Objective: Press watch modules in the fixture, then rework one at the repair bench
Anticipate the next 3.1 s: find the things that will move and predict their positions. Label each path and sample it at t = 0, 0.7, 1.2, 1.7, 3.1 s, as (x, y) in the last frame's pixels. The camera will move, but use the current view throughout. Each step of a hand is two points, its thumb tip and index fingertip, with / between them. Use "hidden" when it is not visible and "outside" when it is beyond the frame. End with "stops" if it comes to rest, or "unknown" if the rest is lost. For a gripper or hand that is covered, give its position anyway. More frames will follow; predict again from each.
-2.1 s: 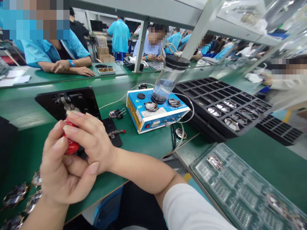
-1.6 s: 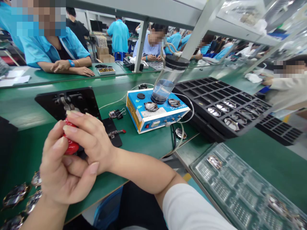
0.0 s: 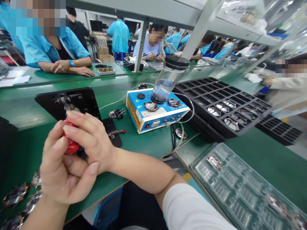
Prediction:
right hand: (51, 167)/(52, 130) (47, 167)/(54, 133) (49, 170)/(55, 132) (50, 168)/(54, 132) (63, 161)/(59, 129)

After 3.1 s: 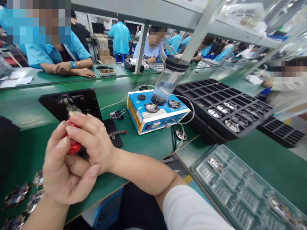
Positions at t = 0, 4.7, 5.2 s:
red-handled toggle press lever: (73, 139) hidden (81, 132)
left hand: (94, 166)/(65, 137) (106, 136)/(111, 125) unknown

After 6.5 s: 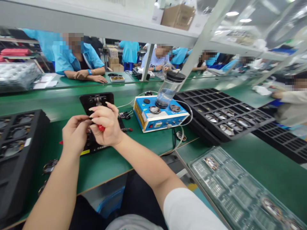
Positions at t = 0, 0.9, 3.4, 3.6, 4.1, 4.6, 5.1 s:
red-handled toggle press lever: (101, 125) (97, 82) stops
black binder clip: (127, 115) (127, 115) hidden (126, 113) (133, 147) (128, 151) (127, 155)
round copper-edged watch module: (122, 116) (122, 116) hidden (123, 113) (122, 143) (118, 146) (117, 150)
left hand: (92, 122)/(89, 117) (112, 134)/(105, 126) (67, 113)/(70, 119) (73, 116)/(76, 121) (118, 145)/(120, 134) (121, 151)/(122, 148) (119, 154)/(122, 151)
right hand: (87, 123)/(89, 121) (108, 134)/(105, 123) unknown

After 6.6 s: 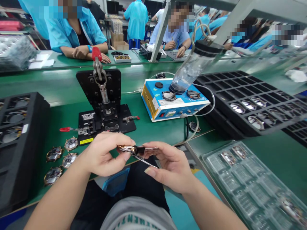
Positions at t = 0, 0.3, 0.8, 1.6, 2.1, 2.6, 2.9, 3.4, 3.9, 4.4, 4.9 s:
black binder clip: (140, 152) (141, 151) (141, 151) (143, 152) (153, 140) (151, 133) stops
left hand: (127, 150)/(135, 147) (127, 151)/(136, 149) (128, 151)/(137, 149) (128, 151)/(141, 148) (125, 146)/(133, 141) (126, 148)/(133, 144) (125, 149)/(130, 143) (127, 152)/(133, 145) (128, 153)/(134, 147) (128, 153)/(137, 148) (127, 150)/(133, 139)
right hand: (145, 171)/(143, 145) (144, 171)/(143, 145) (145, 168)/(142, 147) (146, 162)/(140, 146) (154, 141)/(155, 128) (157, 133)/(160, 127) (139, 155)/(138, 143) (138, 151)/(134, 149) (137, 152)/(134, 149) stops

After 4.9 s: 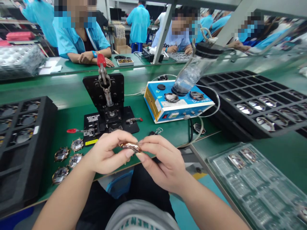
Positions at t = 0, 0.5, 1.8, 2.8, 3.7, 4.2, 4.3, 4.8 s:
red-handled toggle press lever: (101, 61) (101, 61) (101, 61) (101, 61) (101, 61) (94, 39) (99, 51) (105, 118)
round copper-edged watch module: (130, 147) (126, 144) (119, 125) hidden (115, 127) (115, 127) (115, 127) hidden
left hand: (131, 151)/(136, 140) (128, 129)/(132, 122) (71, 97)/(75, 106) (108, 123)/(110, 120) (109, 126)/(111, 127) (81, 105)/(82, 101) (81, 103)/(80, 98) (119, 137)/(104, 101)
right hand: (139, 155)/(137, 148) (132, 147)/(124, 143) (124, 126)/(117, 125) (119, 124)/(112, 124) (124, 126)/(124, 121) (71, 17)/(93, 48) (70, 41)/(87, 52) (89, 122)/(90, 113)

